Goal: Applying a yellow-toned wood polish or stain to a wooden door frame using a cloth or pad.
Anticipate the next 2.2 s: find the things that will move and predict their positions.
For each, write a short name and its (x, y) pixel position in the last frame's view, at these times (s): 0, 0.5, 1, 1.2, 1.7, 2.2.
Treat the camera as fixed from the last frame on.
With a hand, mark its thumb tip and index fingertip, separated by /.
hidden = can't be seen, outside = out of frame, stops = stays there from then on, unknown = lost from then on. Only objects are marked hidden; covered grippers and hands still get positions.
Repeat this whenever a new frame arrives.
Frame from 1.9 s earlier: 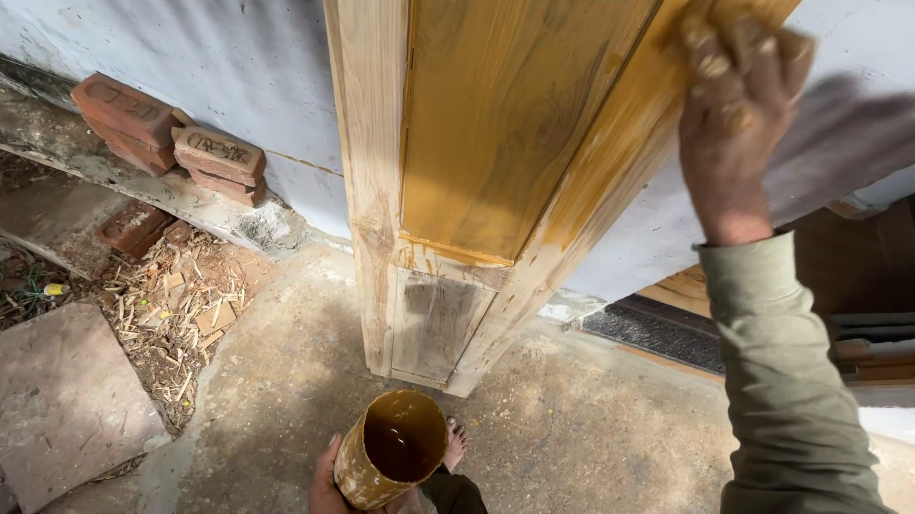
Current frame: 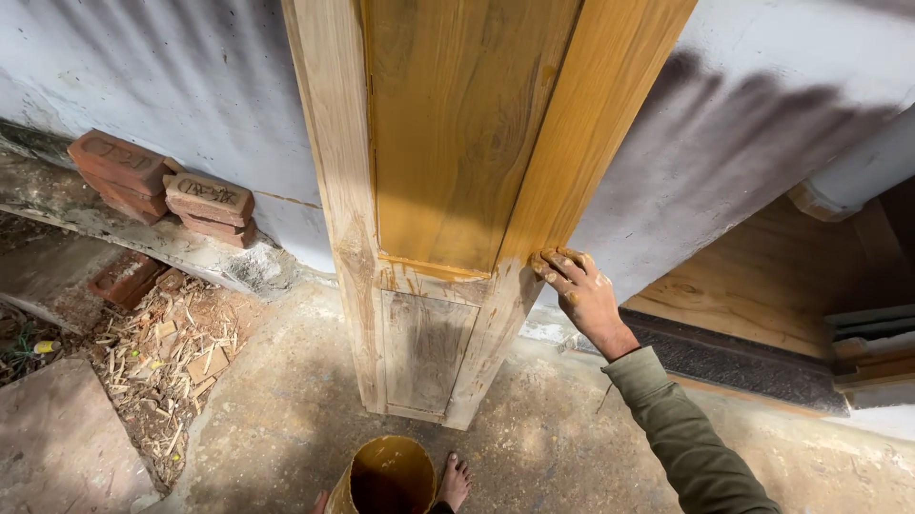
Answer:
yellow-stained cylindrical polish container: hidden hidden hidden (416, 498) (433, 428) (448, 444)
small yellow-soaked cloth pad: (552, 263) (539, 283) (528, 299) (583, 212) (481, 367) hidden
right hand: (567, 271)/(540, 258) outside (540, 306)/(517, 299) (572, 233)/(553, 223) (488, 377)/(473, 368) (466, 456)/(458, 451)

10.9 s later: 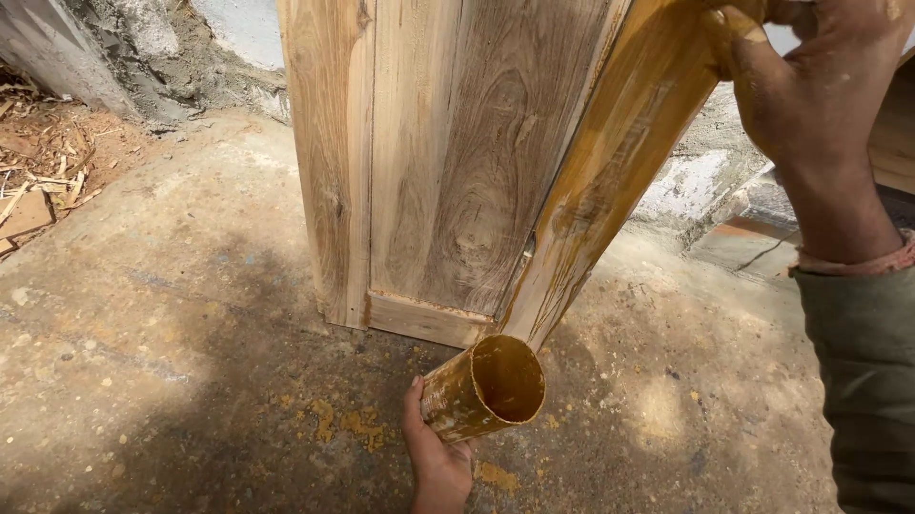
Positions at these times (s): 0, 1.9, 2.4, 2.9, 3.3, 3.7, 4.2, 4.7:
yellow-stained cylindrical polish container: (483, 388) (435, 394) (432, 384) (429, 370) (411, 358) (410, 359) (407, 348) (400, 348)
small yellow-soaked cloth pad: (732, 26) (626, 216) (609, 196) (593, 177) (547, 205) (572, 233) (509, 332) (498, 327)
left hand: (416, 382)/(437, 380) (371, 393)/(399, 384) unknown
right hand: (745, 32)/(743, 5) (642, 247)/(606, 218) unknown

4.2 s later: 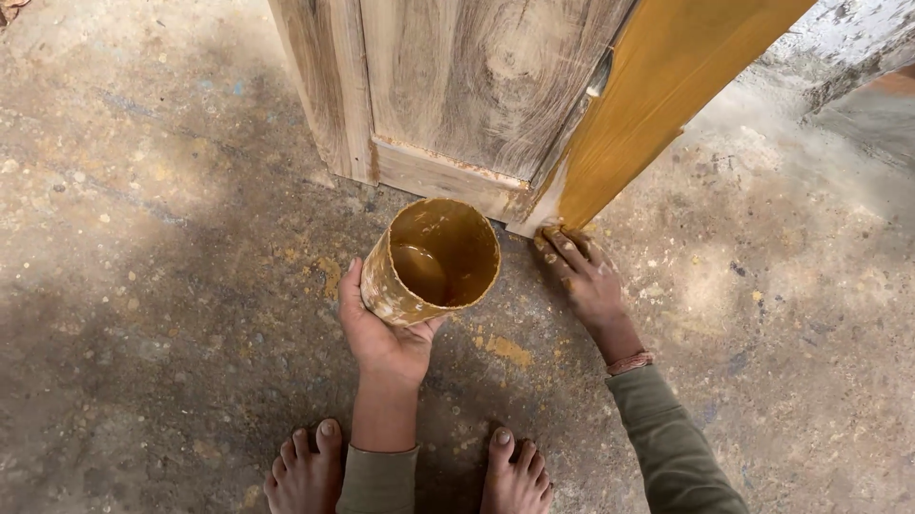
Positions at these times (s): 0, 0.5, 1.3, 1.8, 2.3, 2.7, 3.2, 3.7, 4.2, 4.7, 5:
yellow-stained cylindrical polish container: (432, 261) (424, 260) (425, 246) (416, 236) (416, 233) (421, 240) (413, 234) (407, 230) (409, 226) (413, 228) (419, 231)
small yellow-soaked cloth pad: (559, 238) (546, 232) (645, 58) (541, 221) (543, 220) (541, 227) (528, 218) (540, 212) (539, 204) (557, 205) (549, 209)
left hand: (351, 267)/(392, 243) (341, 269)/(383, 244) (338, 256)/(384, 234) (331, 256)/(375, 232) (328, 252)/(372, 229) (330, 253)/(372, 235) (325, 253)/(368, 234) (319, 253)/(363, 232) (319, 250)/(362, 230) (320, 251)/(367, 229) (328, 250)/(369, 234)
right hand: (565, 264)/(547, 245) (541, 258)/(529, 240) (642, 69)/(599, 60) (550, 245)/(530, 232) (548, 231)/(532, 220) (529, 231)/(520, 224) (512, 241)/(502, 218) (542, 235)/(523, 221) (530, 239)/(518, 223) (569, 246)/(542, 226) (553, 226)/(522, 209)

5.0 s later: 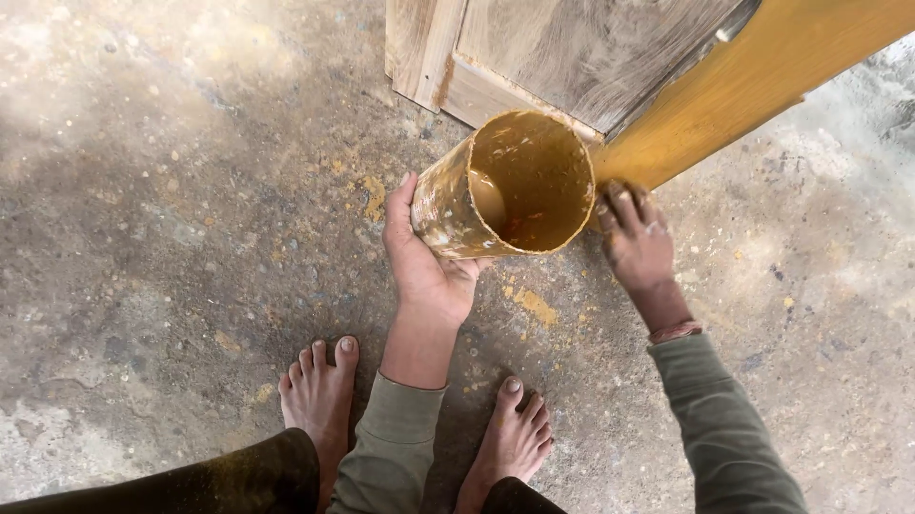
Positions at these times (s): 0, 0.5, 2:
yellow-stained cylindrical polish container: (505, 186) (501, 176) (548, 201)
small yellow-soaked cloth pad: (619, 196) (628, 186) (625, 241)
left hand: (406, 179)/(442, 171) (398, 172)/(440, 162) (438, 172)/(489, 160)
right hand: (615, 214)/(592, 187) (615, 192)/(613, 178) (624, 266)/(634, 237)

